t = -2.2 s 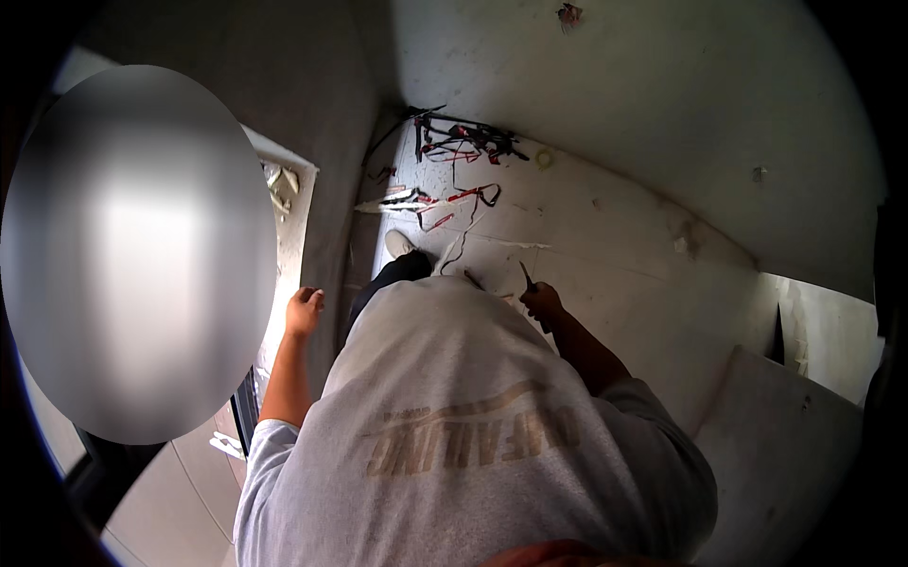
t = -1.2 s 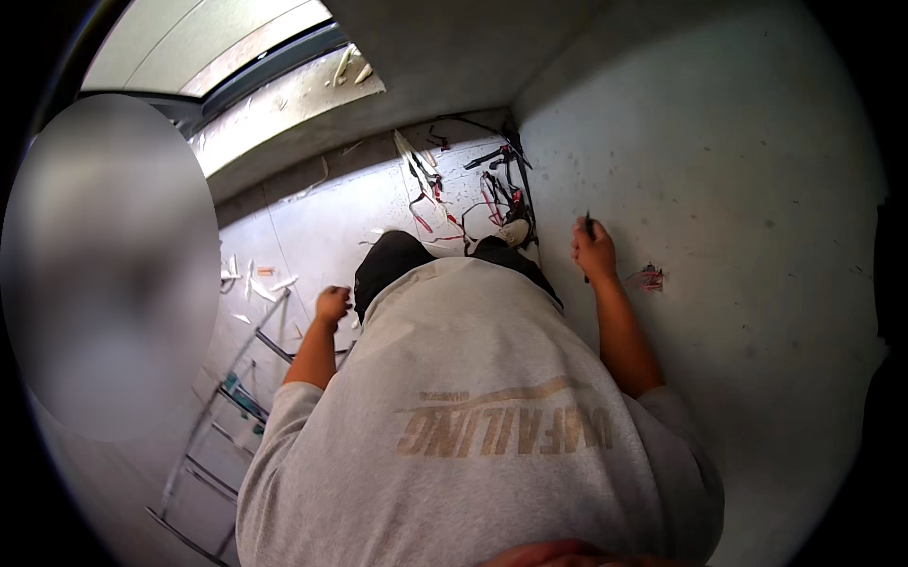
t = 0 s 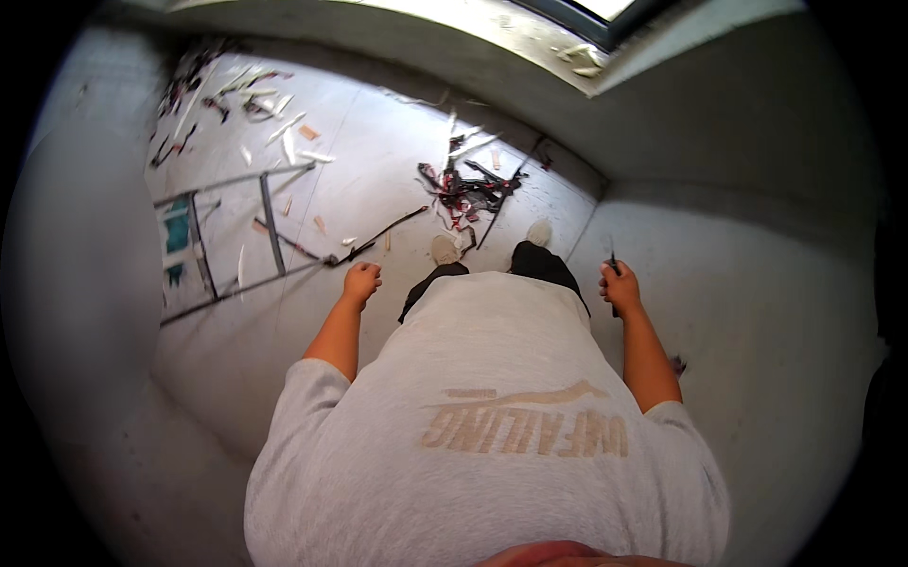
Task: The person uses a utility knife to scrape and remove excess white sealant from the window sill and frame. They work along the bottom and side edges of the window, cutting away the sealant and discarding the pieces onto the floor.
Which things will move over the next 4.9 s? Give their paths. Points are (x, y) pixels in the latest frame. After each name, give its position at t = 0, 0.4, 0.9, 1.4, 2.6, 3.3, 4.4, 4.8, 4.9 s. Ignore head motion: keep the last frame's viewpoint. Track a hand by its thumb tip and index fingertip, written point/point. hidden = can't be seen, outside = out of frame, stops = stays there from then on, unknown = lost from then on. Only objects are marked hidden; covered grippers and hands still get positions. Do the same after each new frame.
utility knife: (614, 272) (640, 212) (582, 130) (514, 142) (354, 24) (285, 58) (275, 57) (281, 60) (288, 63)
metal stepladder: (213, 244) (213, 244) (213, 244) (213, 244) (213, 244) (108, 278) (152, 295) (163, 295) (150, 292)
left hand: (379, 265)/(378, 269) (414, 264)/(413, 269) (403, 291)/(406, 295) (331, 299)/(336, 302) (345, 255)/(354, 258) (136, 348)/(148, 339) (128, 383)/(135, 367) (134, 378)/(144, 374) (118, 353)/(125, 359)
right hand: (604, 267)/(604, 269) (627, 207)/(629, 213) (570, 128)/(573, 134) (502, 146)/(512, 152) (344, 34)/(355, 32) (280, 67)/(290, 66) (272, 67)/(279, 63) (278, 70)/(286, 67) (282, 73)/(291, 70)

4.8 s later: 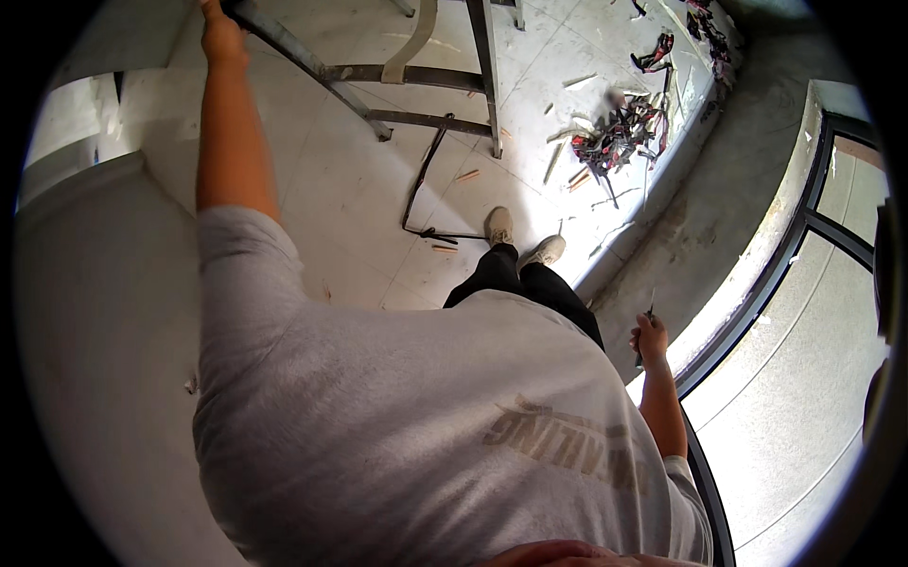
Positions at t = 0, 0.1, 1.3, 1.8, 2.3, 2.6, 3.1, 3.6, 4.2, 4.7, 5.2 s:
utility knife: (647, 323) (640, 326) (628, 323) (637, 318) (628, 343) (638, 345) (634, 336) (651, 323) (666, 282) (717, 204) (761, 165)
metal stepladder: (390, 54) (396, 55) hidden hidden (379, 42) (366, 15) (369, 10) outside outside outside outside
right hand: (641, 315)/(639, 320) (636, 313)/(634, 320) (622, 314)/(620, 321) (631, 310)/(629, 316) (624, 335)/(621, 340) (635, 335)/(632, 340) (631, 329)/(627, 334) (648, 314)/(644, 320) (667, 268)/(663, 274) (711, 199)/(708, 208) (755, 154)/(752, 160)

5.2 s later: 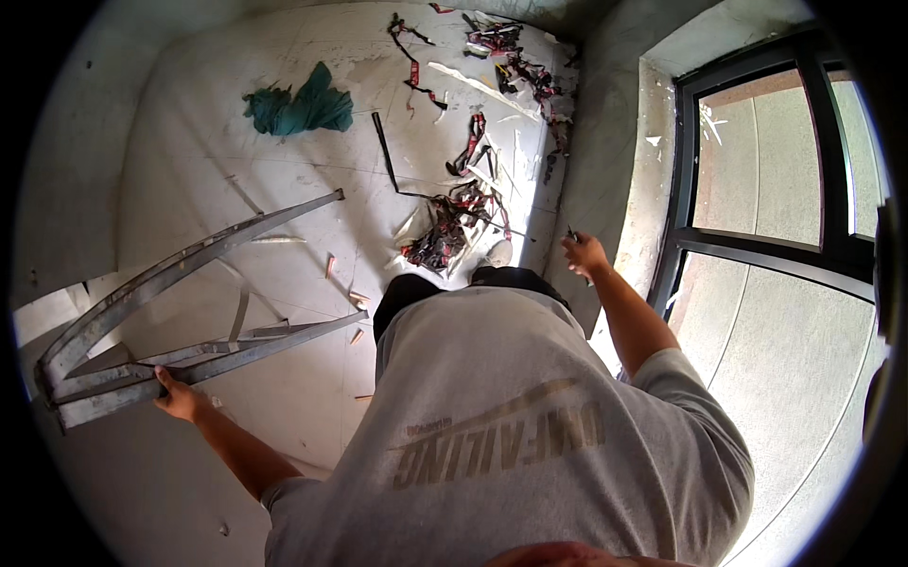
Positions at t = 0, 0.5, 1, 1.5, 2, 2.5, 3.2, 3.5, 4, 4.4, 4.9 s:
utility knife: (576, 245) (617, 230) (606, 186) (586, 232) (651, 157) (621, 180) (583, 188) (513, 272) (547, 276) (501, 389) (530, 292)
metal stepladder: (191, 319) (209, 225) stops
left hand: (157, 364)/(157, 374) (353, 185)/(349, 186) (317, 184)/(309, 196) (387, 74)/(382, 81) (416, 86)/(410, 93) (416, 64)/(407, 68) outside/(425, 3) outside (396, 30)/(387, 31) (496, 113)/(490, 115) (408, 34)/(402, 36)
right hand: (564, 239)/(564, 245) (607, 222)/(606, 228) (599, 174)/(600, 184) (582, 221)/(580, 230) (644, 148)/(640, 155) (617, 167)/(615, 175) (582, 177)/(575, 186) (524, 256)/(514, 263) (553, 263)/(541, 269) (512, 374)/(501, 378) (535, 281)/(524, 287)

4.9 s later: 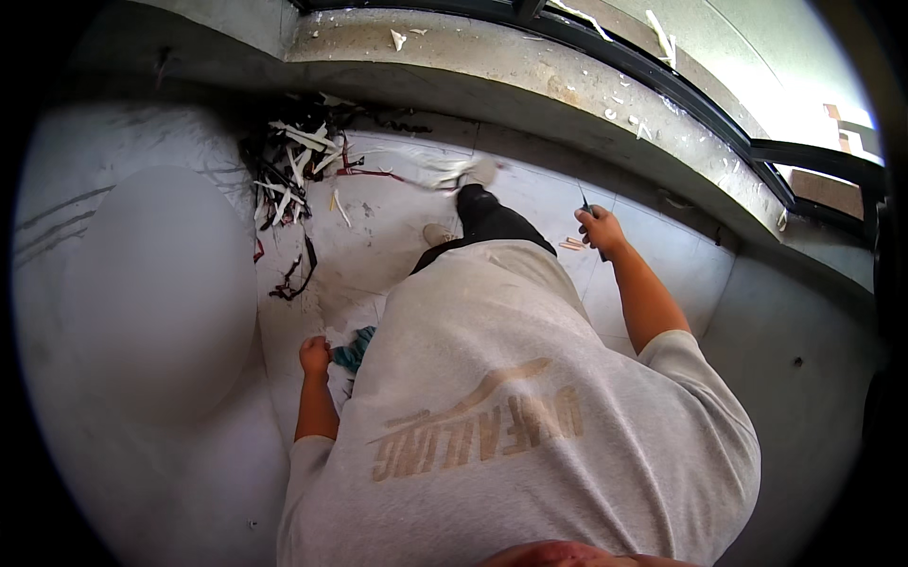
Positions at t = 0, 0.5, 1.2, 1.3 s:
utility knife: (590, 218) (595, 224) (547, 122) (543, 120)
left hand: (321, 334)/(324, 339) (344, 300)/(347, 301) (471, 334)/(474, 336) (470, 333)/(474, 336)
right hand: (580, 213)/(583, 221) (579, 218)/(585, 225) (537, 129)/(545, 127) (533, 128)/(541, 126)

